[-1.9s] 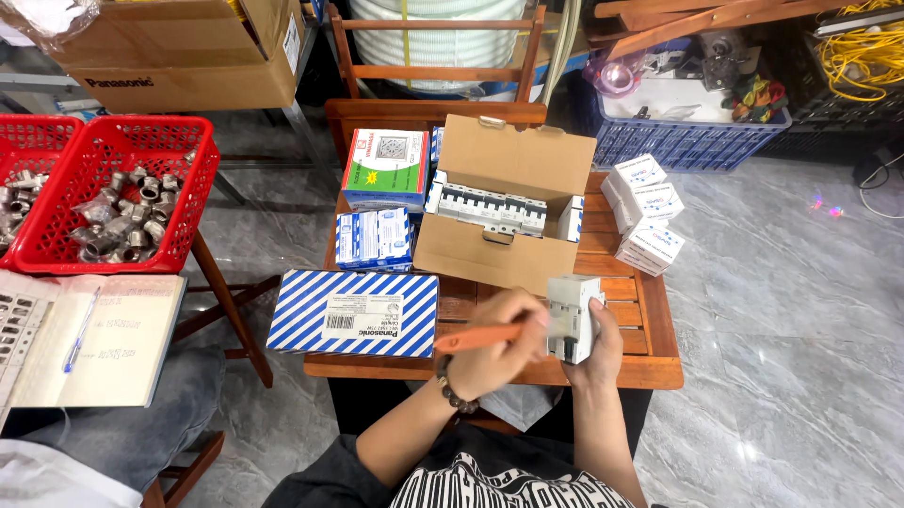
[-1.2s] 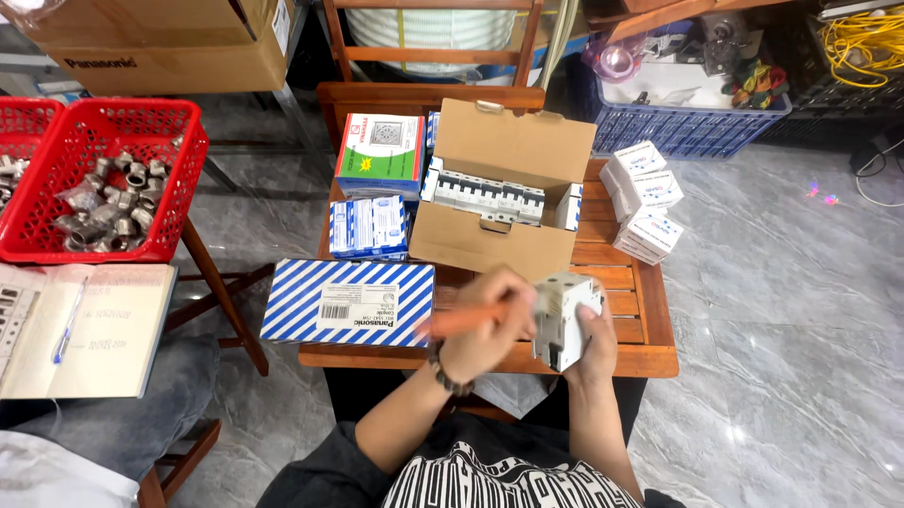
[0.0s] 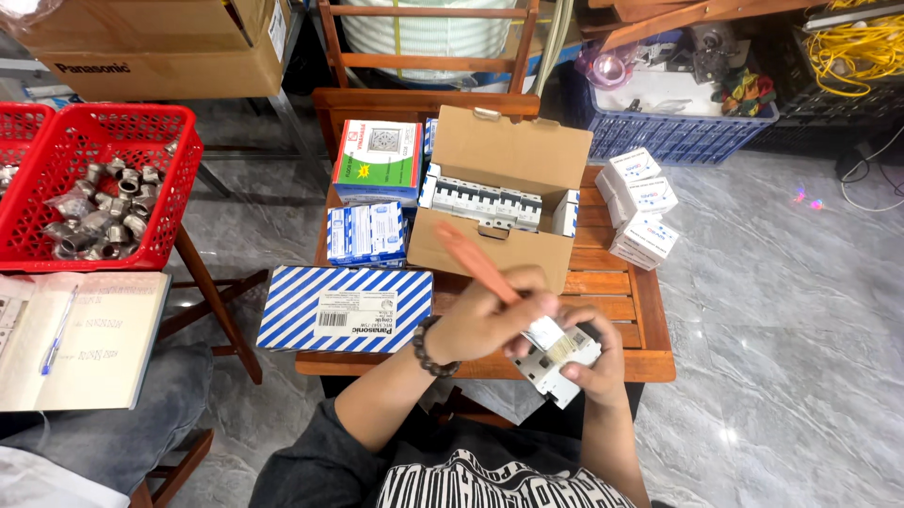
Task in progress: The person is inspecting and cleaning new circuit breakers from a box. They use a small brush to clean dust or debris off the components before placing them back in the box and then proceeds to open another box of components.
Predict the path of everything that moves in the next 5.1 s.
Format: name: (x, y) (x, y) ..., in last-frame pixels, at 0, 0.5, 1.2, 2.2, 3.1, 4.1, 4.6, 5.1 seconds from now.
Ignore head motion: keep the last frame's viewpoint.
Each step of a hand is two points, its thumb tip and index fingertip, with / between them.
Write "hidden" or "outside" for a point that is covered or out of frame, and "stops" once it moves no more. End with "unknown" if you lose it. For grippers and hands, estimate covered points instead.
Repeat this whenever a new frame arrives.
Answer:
orange-handled brush: (504, 291) (487, 309) (500, 365) (507, 380) (509, 368) (506, 382) (487, 379) (501, 385)
left hand: (550, 288)/(543, 306) (539, 295)/(520, 317) (549, 376)/(521, 386) (554, 376)/(519, 379) (550, 352)/(534, 364) (568, 388)/(533, 397) (551, 379)/(516, 389) (552, 360)/(537, 391)
right hand: (562, 367)/(564, 323) (569, 372)/(574, 299) (568, 389)/(577, 301) (531, 386)/(568, 311) (532, 398)/(568, 313) (538, 401)/(558, 319) (531, 405)/(559, 318) (535, 394)/(566, 315)

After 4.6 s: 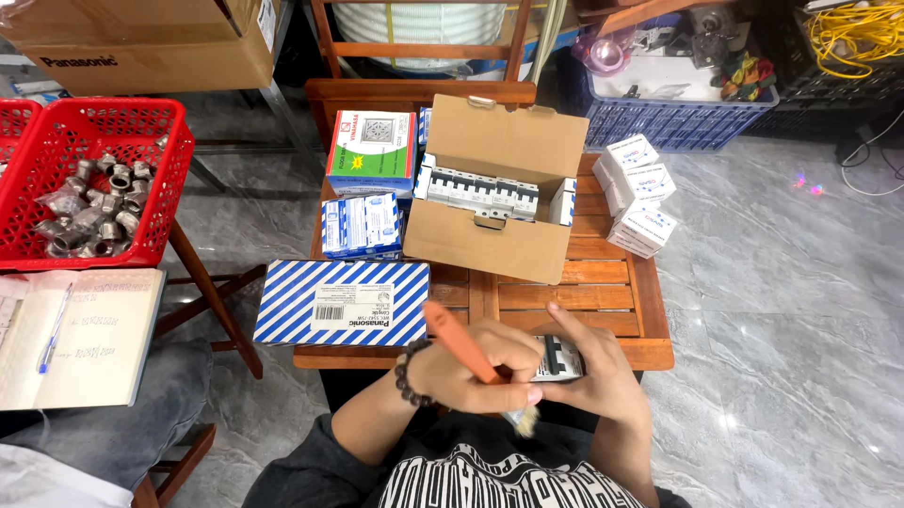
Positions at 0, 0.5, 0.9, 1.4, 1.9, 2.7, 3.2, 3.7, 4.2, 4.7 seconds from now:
orange-handled brush: (482, 368) (495, 374) (480, 337) (483, 345) (474, 351) (467, 331) (447, 340) (479, 353) (499, 373) (512, 389)
white circuit breaker: (554, 358) (559, 358) (546, 358) (547, 360) (548, 340) (537, 359) (533, 313) (550, 308) (550, 304) (553, 300)
left hand: (545, 367)/(510, 378) (546, 348)/(531, 379) (538, 326)/(515, 353) (534, 335)/(515, 358) (520, 346)/(528, 304) (506, 319)/(529, 299) (500, 315)/(499, 319) (540, 334)/(526, 345) (546, 343)/(533, 347) (541, 364)/(546, 359)
right hand: (527, 393)/(554, 306) (531, 383)/(561, 303) (523, 395)/(557, 308) (523, 397)/(553, 313) (526, 366)/(581, 285) (552, 313)/(509, 320) (560, 296)/(530, 290) (574, 298)/(566, 274) (575, 298)/(558, 273) (576, 295)/(556, 288)

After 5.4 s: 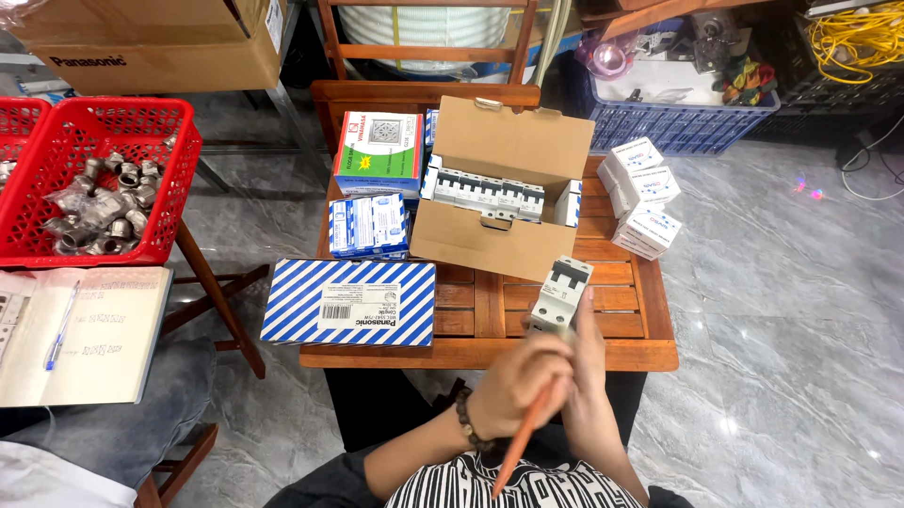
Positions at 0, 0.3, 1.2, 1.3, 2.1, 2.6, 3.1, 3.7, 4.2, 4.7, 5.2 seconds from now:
orange-handled brush: (531, 416) (518, 398) (494, 392) (501, 389) (482, 383) (449, 337) (494, 338) (487, 326) (493, 344) (498, 346) (486, 335)
white circuit breaker: (559, 298) (560, 298) (552, 297) (553, 298) (555, 333) (555, 321) (530, 326) (519, 330) (511, 317) (515, 312) (571, 198)
left hand: (554, 367)/(556, 363) (544, 351)/(542, 352) (526, 357)/(527, 367) (525, 363)/(527, 370) (537, 362)/(548, 339) (494, 310)/(512, 288) (508, 331)/(513, 295) (517, 323)/(516, 312) (525, 364)/(499, 284) (526, 364)/(508, 295) (511, 336)/(489, 285)
right hand: (593, 291)/(556, 289) (592, 289)/(546, 287) (582, 288)/(542, 284) (584, 291)/(545, 283) (574, 314)/(534, 284) (578, 320)/(570, 277) (560, 313)/(528, 287) (546, 314)/(521, 292) (541, 302)/(502, 298) (515, 355)/(513, 292) (568, 227)/(576, 185)

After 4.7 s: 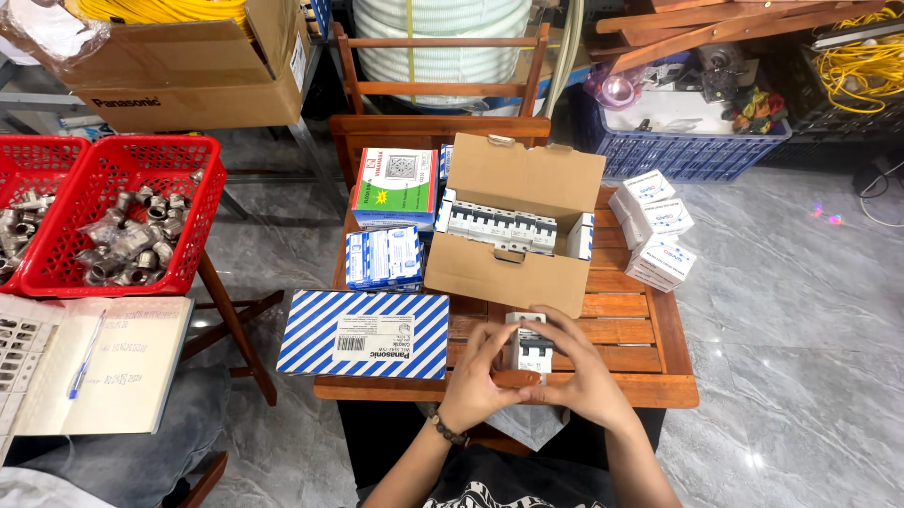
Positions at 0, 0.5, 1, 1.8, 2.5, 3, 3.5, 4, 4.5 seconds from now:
orange-handled brush: (511, 377) (500, 365) (485, 358) (421, 295) (441, 252) (451, 272) (461, 339) (439, 376) (485, 381)
white circuit breaker: (530, 349) (583, 236) (575, 229) (574, 256) (574, 256) (574, 256) (574, 256) (574, 256) hidden
blue-striped cardboard box of circuit breakers: (514, 229) (514, 229) (514, 229) (514, 229) (514, 234) (538, 258) (557, 313) (555, 341) (564, 335)
left hand: (540, 396)/(521, 324) (524, 366)/(502, 313) (504, 357)/(484, 312) (434, 294)/(435, 276) (440, 265)/(437, 252) (458, 288)/(455, 281) (477, 354)/(481, 349) (465, 390)/(469, 379) (488, 365)/(483, 332)
right hand: (529, 386)/(526, 322) (580, 256)/(587, 215) (568, 236)/(575, 200) (584, 251)/(594, 242) (578, 261)/(571, 271) (601, 279)/(595, 289) (627, 330)/(617, 339) (640, 366)/(621, 377) (578, 376)/(571, 353)

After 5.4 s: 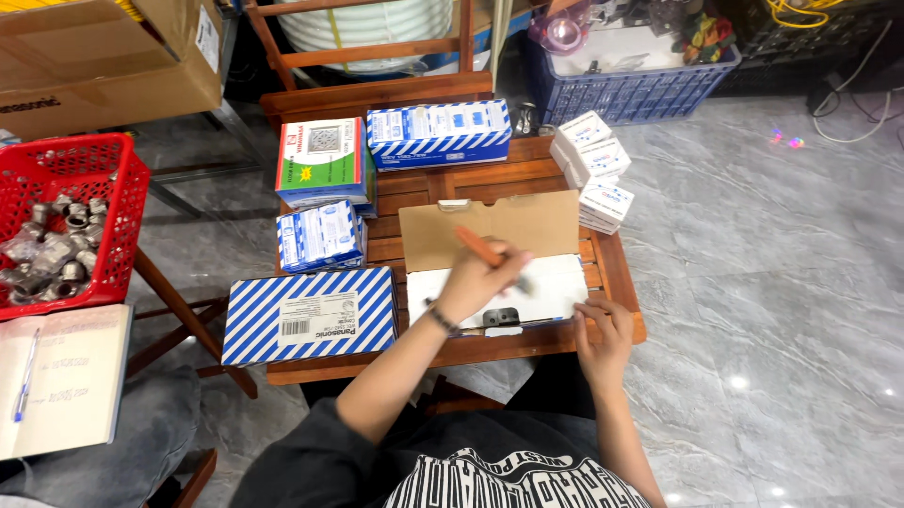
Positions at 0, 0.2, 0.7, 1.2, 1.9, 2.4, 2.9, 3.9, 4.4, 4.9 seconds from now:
orange-handled brush: (496, 260) (565, 257) (408, 265) (401, 296) (353, 316) (414, 320) (381, 326) (395, 252) (416, 322) (420, 324)
left hand: (526, 256)/(523, 263) (590, 250)/(583, 255) (432, 263)/(428, 262) (429, 291)/(426, 302) (376, 311)/(374, 327) (429, 310)/(435, 319) (402, 310)/(407, 318) (437, 247)/(434, 243) (461, 337)/(462, 325) (465, 333)/(464, 324)
right hand: (580, 312)/(575, 305) (579, 310)/(578, 307) (591, 314)/(604, 303) (596, 312)/(616, 305) (588, 310)/(589, 304) (542, 317)/(582, 289) (511, 315)/(578, 280) (561, 239)/(556, 229) (557, 320)/(552, 314) (553, 319)/(553, 312)

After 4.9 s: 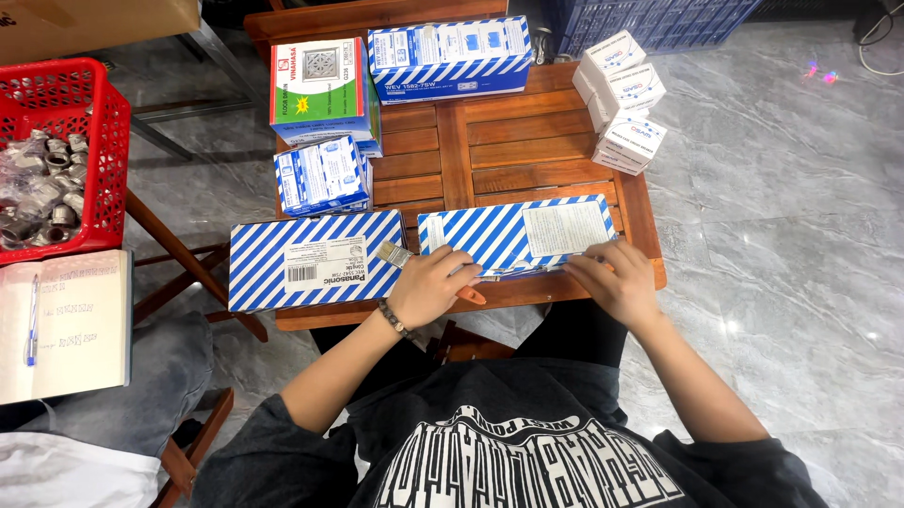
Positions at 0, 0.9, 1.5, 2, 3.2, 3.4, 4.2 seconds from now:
orange-handled brush: (431, 272) (438, 279) (435, 281) (436, 277) (443, 280) (440, 266) (507, 258)
left hand: (478, 281)/(476, 273) (474, 278)/(472, 273) (473, 279)/(470, 275) (477, 274)/(469, 271) (474, 279)/(474, 277) (475, 275)/(475, 271) (550, 268)/(561, 252)
right hand: (570, 267)/(571, 260) (491, 280)/(502, 269) (500, 287)/(494, 284) (499, 287)/(494, 283) (495, 283)/(489, 276) (496, 278)/(492, 275) (553, 290)/(557, 271)

